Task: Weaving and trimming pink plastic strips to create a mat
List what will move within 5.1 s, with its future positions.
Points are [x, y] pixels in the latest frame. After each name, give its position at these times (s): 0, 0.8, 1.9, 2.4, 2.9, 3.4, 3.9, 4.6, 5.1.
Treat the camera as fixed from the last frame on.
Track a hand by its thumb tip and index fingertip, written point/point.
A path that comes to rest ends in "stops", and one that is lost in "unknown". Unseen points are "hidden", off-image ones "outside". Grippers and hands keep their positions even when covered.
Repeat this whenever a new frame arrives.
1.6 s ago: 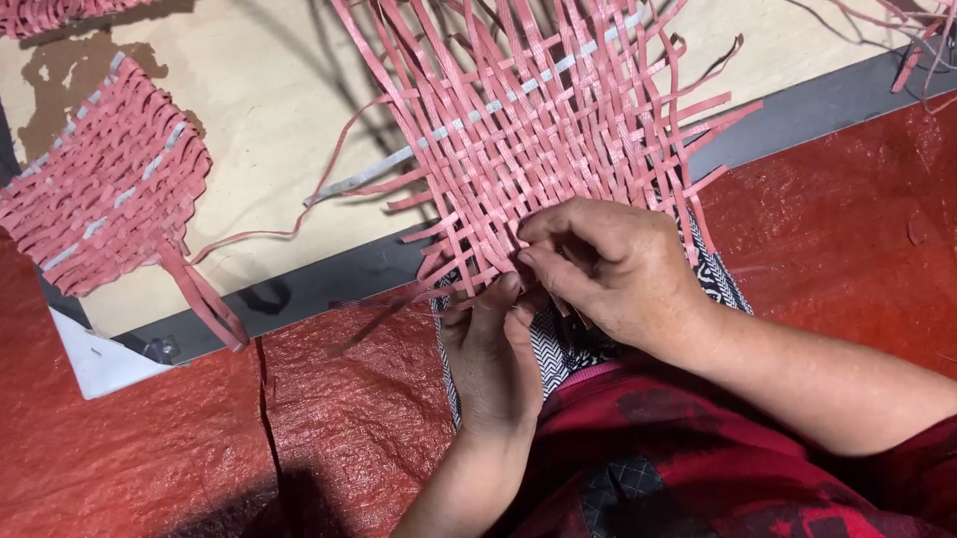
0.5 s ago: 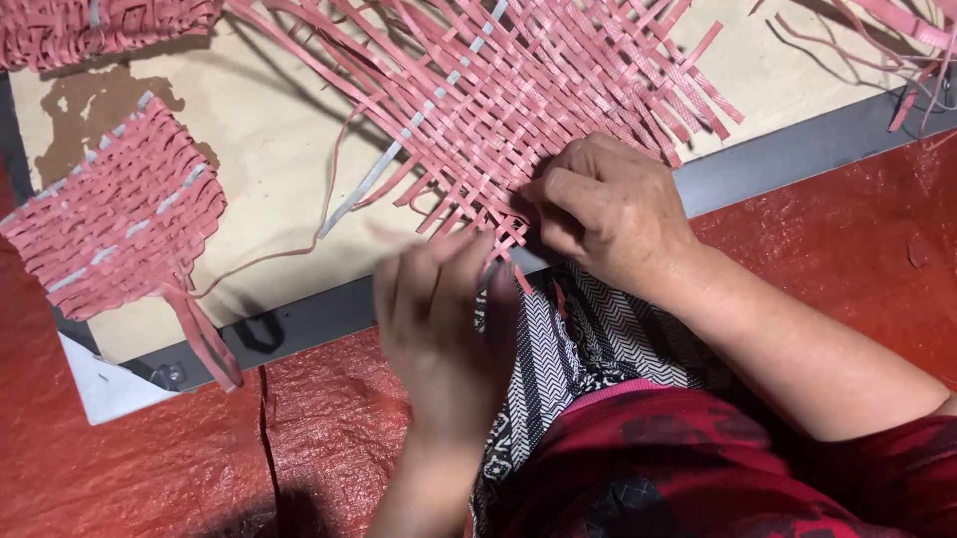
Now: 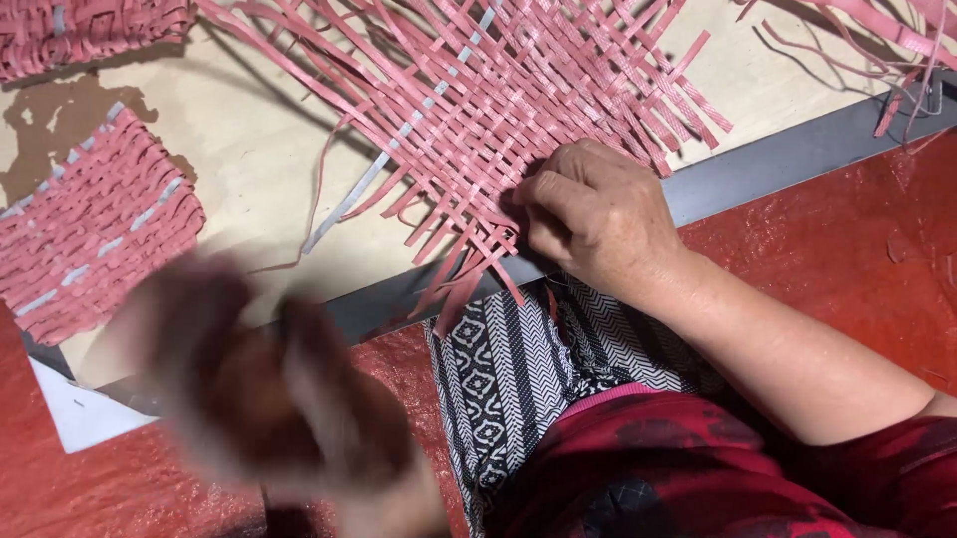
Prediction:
left hand: [287, 290]/[237, 285] [477, 219]/[473, 211] [478, 222]/[474, 205] [473, 220]/[475, 203] [478, 224]/[477, 205] [482, 225]/[475, 216] [480, 227]/[479, 217] [471, 226]/[473, 197] [476, 226]/[474, 200]

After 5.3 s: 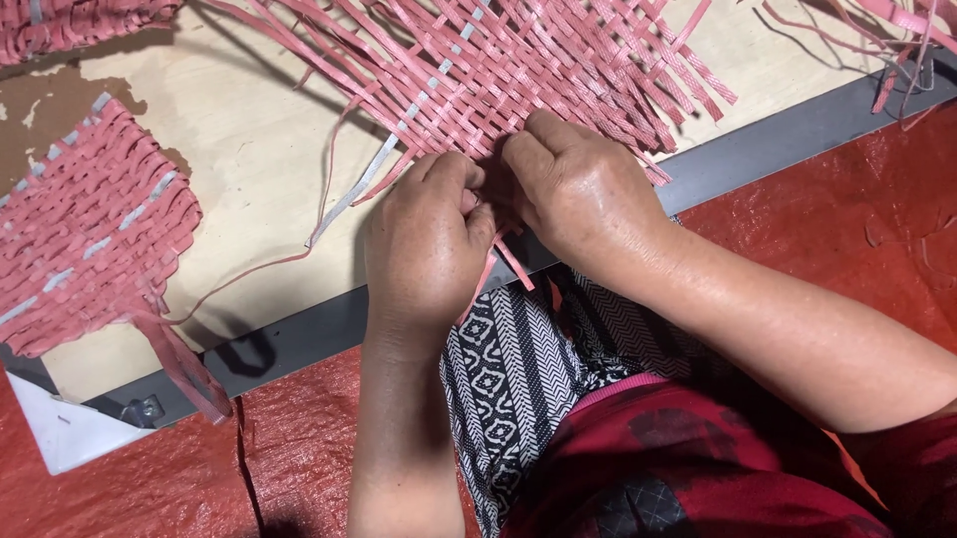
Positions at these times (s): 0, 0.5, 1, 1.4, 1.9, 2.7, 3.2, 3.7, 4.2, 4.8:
unfinished pink woven mat with loose strip ends: [511, 79] [512, 79] [519, 77] [521, 80] [524, 77] [521, 75] [536, 66] [560, 40] [582, 30] [576, 31]
left hand: [478, 215]/[476, 190] [485, 212]/[478, 191] [492, 211]/[480, 188] [495, 210]/[481, 187] [481, 216]/[482, 189] [483, 214]/[480, 192] [482, 172]/[469, 171] [475, 182]/[447, 152] [507, 120]/[493, 122] [538, 120]/[500, 88]
right hand: [519, 183]/[532, 172] [516, 180]/[527, 173] [521, 184]/[527, 175] [545, 181]/[531, 173] [520, 175]/[530, 163] [511, 177]/[525, 167] [557, 161]/[571, 154] [609, 160]/[618, 145] [596, 180]/[593, 180] [579, 140]/[580, 148]

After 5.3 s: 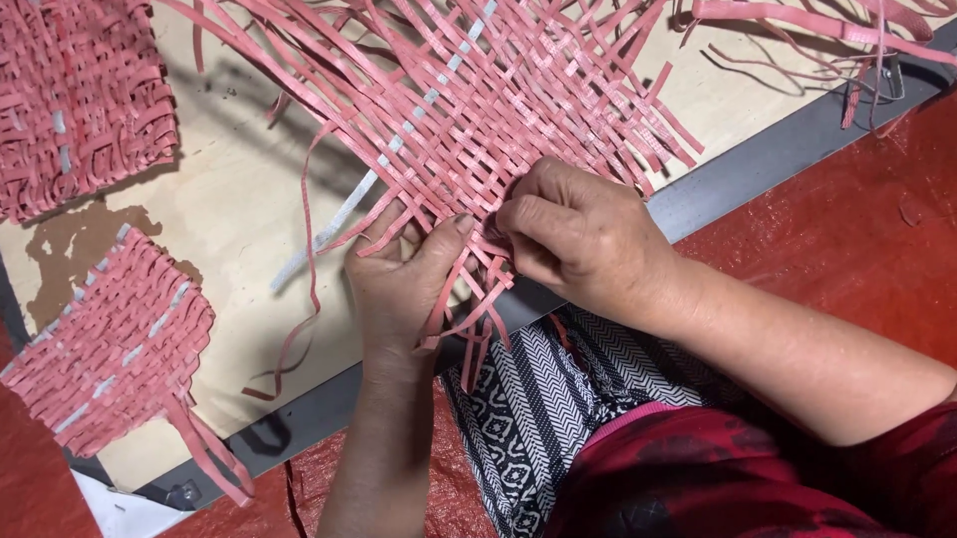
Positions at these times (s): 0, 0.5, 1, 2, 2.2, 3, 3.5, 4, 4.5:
unfinished pink woven mat with loose strip ends: [493, 127] [487, 130] [484, 131] [476, 125] [480, 128] [475, 121] [478, 121] [469, 135] [459, 144]
left hand: [468, 214]/[443, 183] [482, 220]/[446, 172] [473, 219]/[445, 183] [453, 213]/[415, 174] [458, 215]/[427, 170] [443, 209]/[425, 198] [444, 211]/[426, 204] [356, 294]/[326, 248] [478, 292]/[475, 252]
right hand: [503, 219]/[501, 232] [503, 220]/[493, 232] [527, 243]/[522, 232] [515, 264]/[533, 215] [508, 258]/[517, 222] [514, 236]/[520, 227] [513, 228]/[525, 232] [522, 300]/[525, 211] [535, 247]/[533, 214]

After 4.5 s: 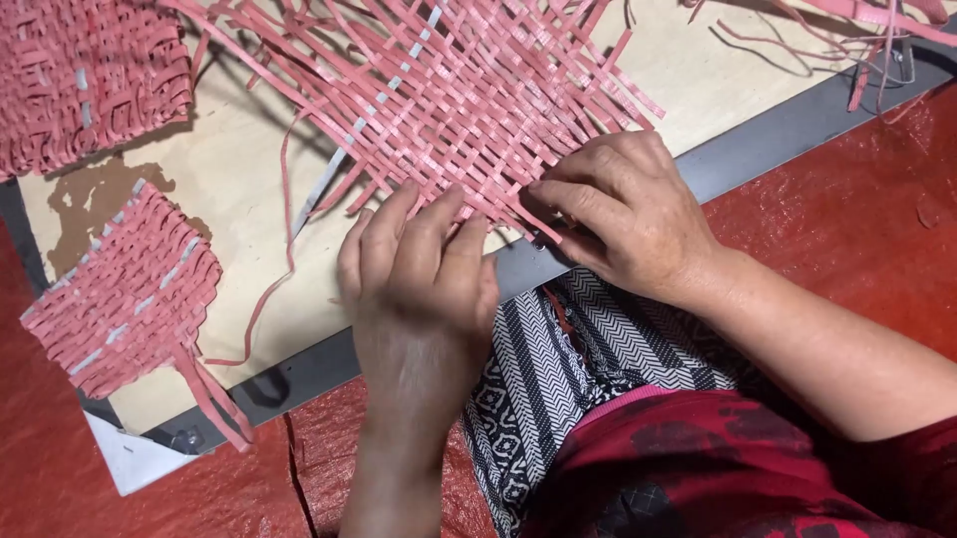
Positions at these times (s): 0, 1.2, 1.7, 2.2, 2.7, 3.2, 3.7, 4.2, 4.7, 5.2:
left hand: [479, 259]/[478, 219] [498, 251]/[488, 215] [494, 247]/[493, 220] [493, 248]/[491, 220] [490, 249]/[491, 221] [491, 250]/[492, 222] [493, 253]/[491, 224] [546, 279]/[512, 205] [540, 278]/[511, 212] [539, 276]/[513, 214]
right hand: [538, 219]/[538, 186] [514, 239]/[510, 231] [541, 236]/[538, 218] [540, 233]/[531, 213] [548, 219]/[547, 207] [528, 229]/[532, 208] [539, 265]/[537, 227] [542, 217]/[547, 208] [534, 222]/[545, 217] [538, 224]/[538, 209]

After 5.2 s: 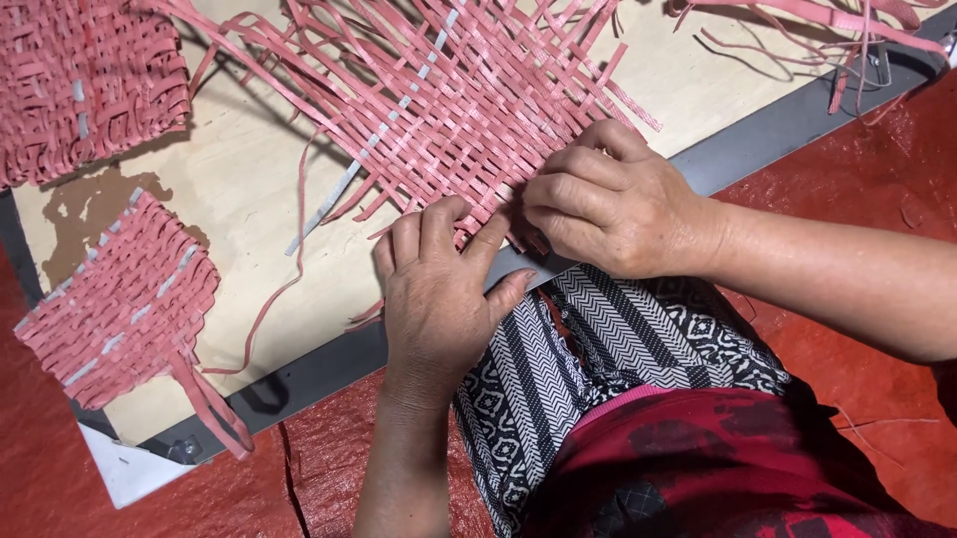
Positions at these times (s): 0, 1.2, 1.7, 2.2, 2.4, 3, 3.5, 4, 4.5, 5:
unfinished pink woven mat with loose strip ends: [474, 117] [477, 117] [466, 110] [483, 105] [485, 106] [495, 107] stops
left hand: [532, 276]/[505, 216] [534, 239]/[501, 231] [518, 225]/[491, 214] [533, 221]/[461, 183] [537, 217]/[468, 185] [529, 221]/[474, 176] [531, 218]/[468, 179] [530, 221]/[477, 182] [526, 226]/[479, 189] [519, 236]/[478, 193]
right hand: [529, 223]/[529, 209] [528, 202]/[527, 210] [518, 217]/[517, 173] [561, 244]/[489, 179] [561, 242]/[489, 180] [565, 243]/[485, 173] [568, 239]/[484, 180] [566, 216]/[492, 187] [540, 214]/[498, 183] [520, 207]/[518, 206]

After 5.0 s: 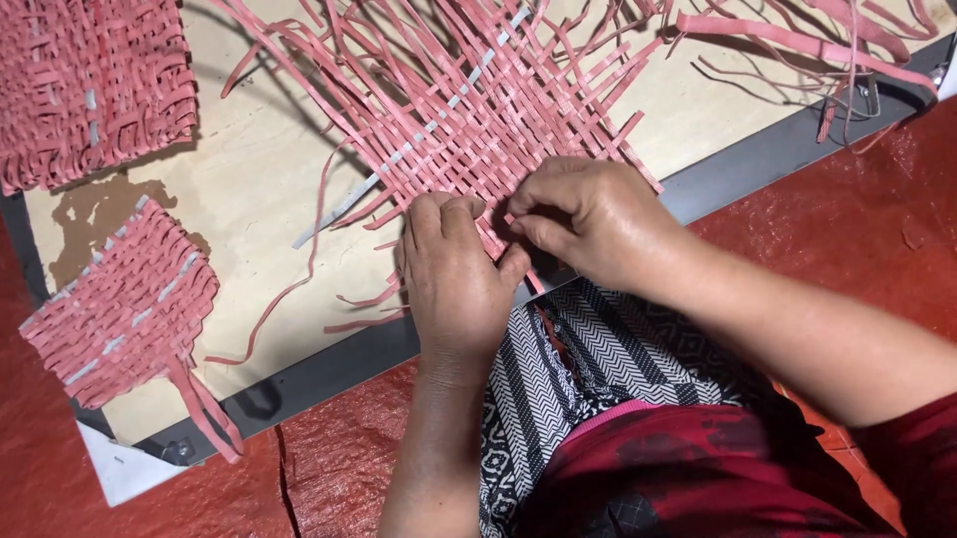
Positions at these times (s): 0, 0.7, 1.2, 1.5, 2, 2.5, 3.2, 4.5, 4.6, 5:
unfinished pink woven mat with loose strip ends: [493, 134] [466, 147] [465, 151] [455, 157] [464, 143] [480, 143] [484, 146] [482, 141] [479, 142] [473, 143]
left hand: [517, 256]/[477, 214] [496, 256]/[464, 215] [493, 256]/[465, 217] [491, 248]/[470, 217] [489, 249]/[476, 226] [492, 249]/[483, 218] [501, 244]/[485, 224] [493, 240]/[479, 225] stops
right hand: [518, 230]/[515, 229] [499, 222]/[496, 206] [506, 222]/[496, 201] [504, 225]/[491, 208] [488, 227]/[485, 207] [517, 235]/[501, 190] [512, 252]/[518, 254] [504, 220]/[510, 216] [505, 224]/[504, 227] [502, 239]/[488, 213]

